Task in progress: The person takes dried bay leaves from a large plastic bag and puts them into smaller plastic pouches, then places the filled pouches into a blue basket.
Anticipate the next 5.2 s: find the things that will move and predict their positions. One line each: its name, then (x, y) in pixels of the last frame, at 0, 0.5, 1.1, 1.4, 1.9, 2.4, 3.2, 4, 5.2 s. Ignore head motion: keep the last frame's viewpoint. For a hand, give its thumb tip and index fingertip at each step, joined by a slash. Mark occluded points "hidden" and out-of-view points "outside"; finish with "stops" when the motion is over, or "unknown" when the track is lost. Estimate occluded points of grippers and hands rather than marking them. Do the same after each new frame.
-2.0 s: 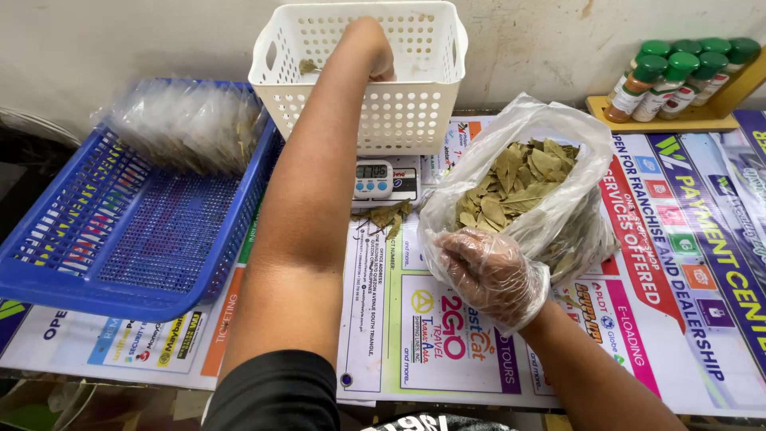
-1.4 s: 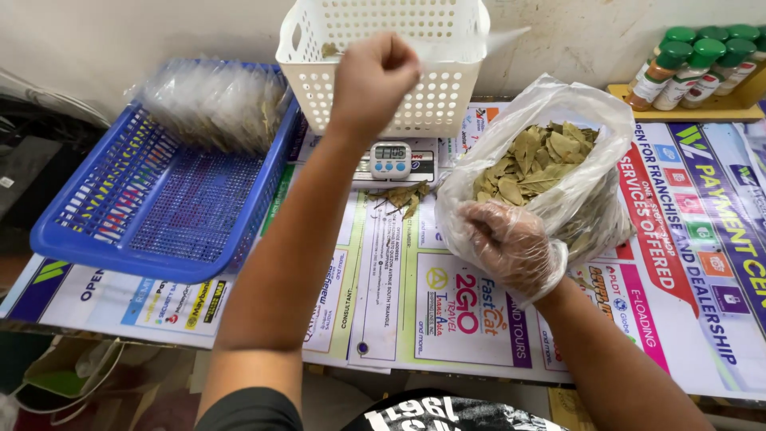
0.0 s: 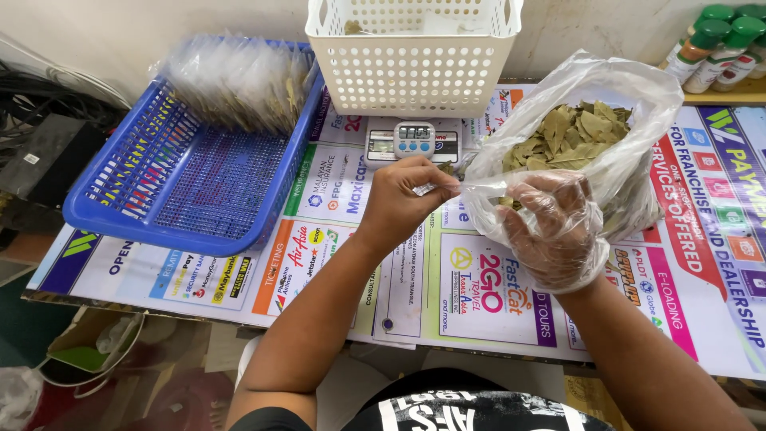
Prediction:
small clear plastic pouch: (485, 189) (480, 194) (480, 191) (485, 196) (483, 196) (481, 200) (474, 195) (448, 179) (448, 180)
left hand: (460, 188)/(461, 183) (463, 190)/(469, 173) (466, 220)/(504, 171) (457, 229)/(490, 157) (458, 229)/(491, 160) (463, 237)/(491, 159) (465, 232)/(477, 146) (457, 224)/(455, 135) (456, 222)/(454, 138)
right hand: (504, 207)/(513, 191) (490, 214)/(476, 192) (503, 218)/(483, 192) (492, 223)/(486, 215) (494, 208)/(492, 214) (483, 226)/(480, 222) (485, 219)/(487, 213) (585, 124)/(575, 114) (563, 150)/(565, 135)

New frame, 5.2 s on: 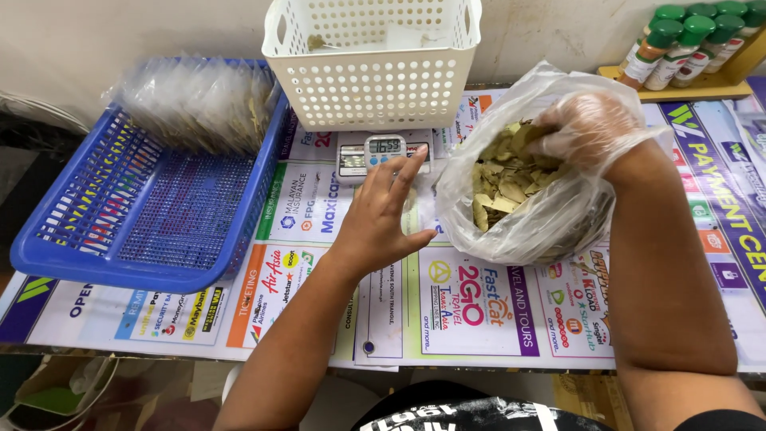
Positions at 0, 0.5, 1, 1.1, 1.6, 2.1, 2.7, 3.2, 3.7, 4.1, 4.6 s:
small clear plastic pouch: (421, 194) (424, 193) (427, 199) (427, 203) (428, 205) (425, 204) (423, 202) (424, 217) (417, 242) stops
dried bay leaves: (527, 138) (519, 125) (488, 128) (464, 153) (433, 215) (429, 219) (428, 216) (435, 227) (425, 258) (415, 262) (408, 259)
bunch of dried bay leaves: hidden hidden hidden hidden hidden (517, 142) (559, 93) (471, 138) (443, 194) (442, 207) (437, 201)
left hand: (433, 234)/(424, 151) (436, 234)/(423, 151) (448, 247)/(424, 151) (446, 250)/(429, 153) (442, 252)/(439, 165) (443, 245)/(429, 157) (442, 244)/(428, 158) (431, 254)/(439, 170) (425, 251)/(457, 212) (431, 245)/(458, 211) (413, 241)/(454, 204)
right hand: (534, 156)/(535, 140) (552, 136)/(551, 130) (494, 148)/(500, 124) (470, 168)/(470, 146) (471, 177)/(454, 156) (522, 180)/(512, 155) (553, 110)/(550, 90) (475, 146)/(470, 125) (448, 207)/(439, 190) (451, 215)/(434, 209) (440, 208)/(426, 191)

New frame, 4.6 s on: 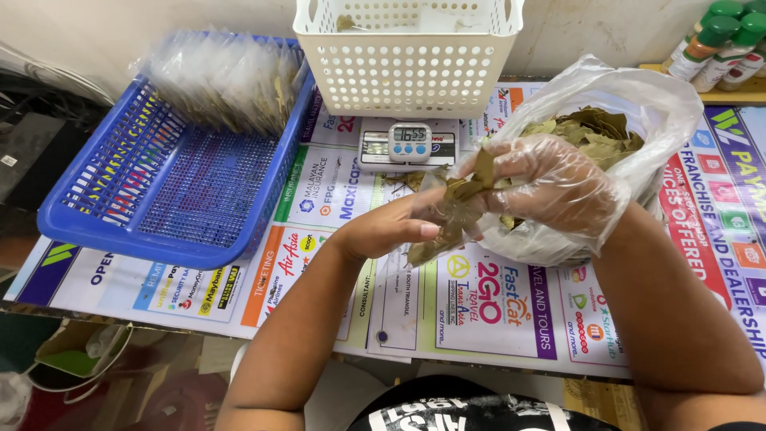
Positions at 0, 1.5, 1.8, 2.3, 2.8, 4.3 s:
small clear plastic pouch: (440, 227) (458, 195) (457, 201) (438, 163) (440, 161) (470, 195)
bunch of dried bay leaves: (464, 192) (461, 192) (452, 201) (438, 163) (440, 161) (463, 197)
dried bay leaves: hidden hidden hidden (552, 140) (579, 120) (490, 173)
left hand: (438, 231)/(481, 196) (436, 191)/(462, 171) (440, 196)/(467, 177) (416, 163)/(429, 135) (426, 180)/(432, 146) (448, 203)/(463, 194)
right hand: (468, 199)/(453, 181) (494, 166)/(491, 158) (473, 165)/(460, 142) (546, 164)/(550, 130) (590, 148)/(574, 131) (502, 181)/(486, 174)

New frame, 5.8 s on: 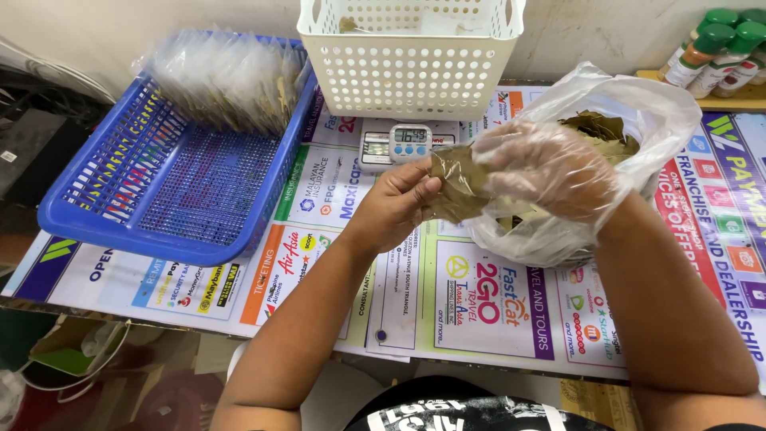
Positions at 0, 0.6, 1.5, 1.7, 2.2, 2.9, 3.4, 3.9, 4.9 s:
small clear plastic pouch: (462, 184) (466, 187) (460, 194) (461, 198) (431, 161) (454, 171) (448, 166) (443, 163) (238, 82)
bunch of dried bay leaves: (457, 187) (462, 194) (453, 195) (454, 199) (431, 163) (454, 177) (447, 172) (444, 170) (243, 81)
dried bay leaves: (476, 170) (487, 156) (457, 186) (458, 192) hidden hidden hidden hidden hidden
large dried bay leaf: hidden hidden hidden hidden (595, 147) (572, 110) (486, 130) (448, 151) hidden
left hand: (443, 177)/(457, 152) (435, 186)/(460, 165) (450, 191)/(461, 182) (456, 200)/(467, 190) (427, 177)/(425, 150) (442, 192)/(452, 158) (439, 191)/(447, 165) (437, 184)/(449, 159) (221, 85)/(219, 69)
right hand: (482, 174)/(477, 163) (511, 161)/(528, 160) (475, 175)/(480, 170) (477, 172)/(471, 164) (602, 171)/(600, 139) (602, 88)/(607, 85) (505, 129)/(511, 126) (505, 123)/(490, 149) (563, 163)/(556, 110)

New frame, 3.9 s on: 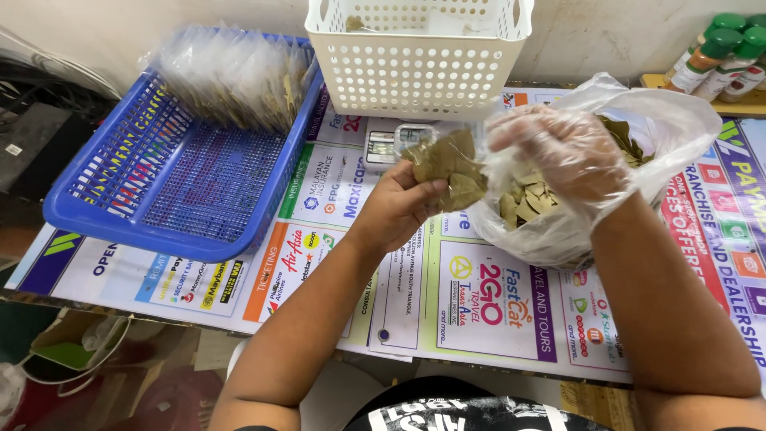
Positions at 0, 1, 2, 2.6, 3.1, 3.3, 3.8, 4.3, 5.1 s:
small clear plastic pouch: (450, 165) (247, 81) (183, 80) (188, 78) (187, 77) (187, 75) (187, 75) (187, 75) hidden
bunch of dried bay leaves: (450, 172) (252, 80) hidden hidden hidden hidden hidden hidden hidden
left hand: (443, 186)/(456, 161) (229, 83)/(228, 67) (173, 77)/(182, 66) (180, 88)/(180, 69) (173, 83)/(163, 72) (148, 61)/(155, 18) (161, 74)/(148, 59) (152, 56)/(137, 23) (447, 59)/(430, 42)
right hand: (514, 126)/(498, 152) (571, 167)/(565, 114) (562, 189)/(549, 142) (547, 193)/(535, 153) (550, 197)/(534, 158) (550, 196)/(535, 157) (559, 200)/(541, 158) (560, 195)/(547, 154) (690, 180)/(672, 124)

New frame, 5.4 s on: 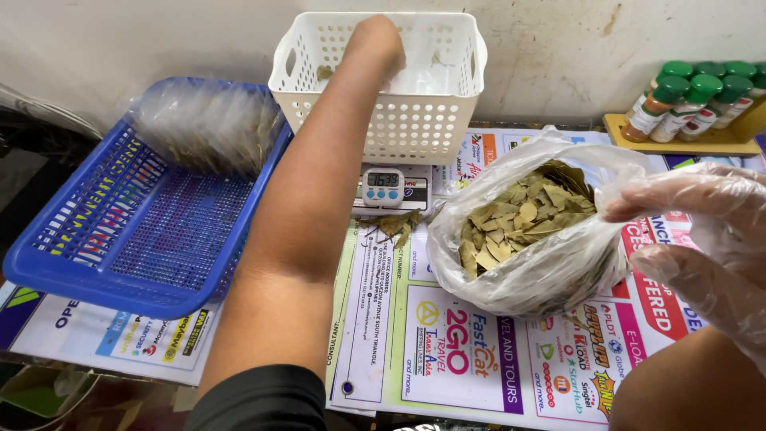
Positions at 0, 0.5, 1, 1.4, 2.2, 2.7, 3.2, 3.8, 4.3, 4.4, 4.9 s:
small clear plastic pouch: (416, 77) (430, 82) (432, 232) (420, 260) (400, 235) (420, 242) (409, 246) stops
left hand: (391, 69)/(386, 70) (420, 111)/(418, 124) (409, 254)/(391, 257) (418, 281)/(388, 276) (370, 227)/(377, 234) (451, 279)/(420, 211) (431, 284)/(406, 199) stops
right hand: (641, 258)/(636, 193) (577, 225)/(575, 182) (466, 250)/(457, 227) (426, 250)/(423, 245) (446, 250)/(428, 238) (442, 246)/(443, 256) (547, 162)/(544, 151) (584, 196)/(592, 189) (573, 193)/(588, 187) (568, 187)/(580, 178) (577, 165)/(567, 146)

